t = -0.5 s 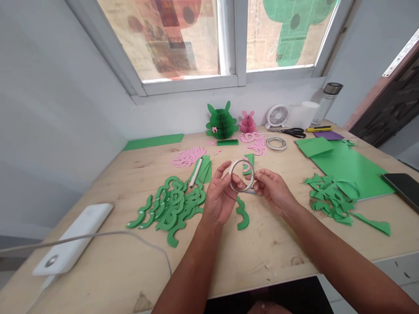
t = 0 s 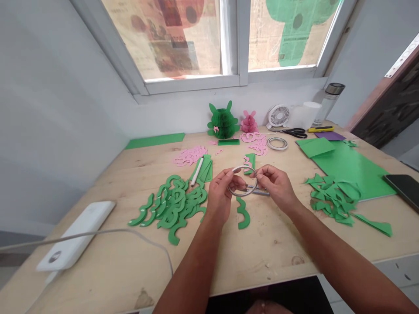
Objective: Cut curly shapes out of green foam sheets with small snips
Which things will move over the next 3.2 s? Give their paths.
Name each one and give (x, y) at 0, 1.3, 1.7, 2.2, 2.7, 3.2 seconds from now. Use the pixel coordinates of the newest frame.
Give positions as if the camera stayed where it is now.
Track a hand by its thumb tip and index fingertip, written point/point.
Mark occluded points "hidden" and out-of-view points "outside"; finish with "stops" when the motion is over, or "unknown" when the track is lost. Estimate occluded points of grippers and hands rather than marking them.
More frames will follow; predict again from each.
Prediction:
thin roll of white tape: (244, 181) (246, 186) (245, 187) (244, 188) (234, 176) (226, 172)
left hand: (234, 172)/(240, 171) (241, 179)/(248, 183) (241, 178)/(248, 183) (244, 179)/(250, 184) (223, 172)/(229, 172) (213, 170)/(219, 170)
right hand: (256, 174)/(257, 179) (258, 175)/(256, 178) (257, 178)/(253, 177) (257, 177)/(254, 181) (248, 203)/(248, 209) outside

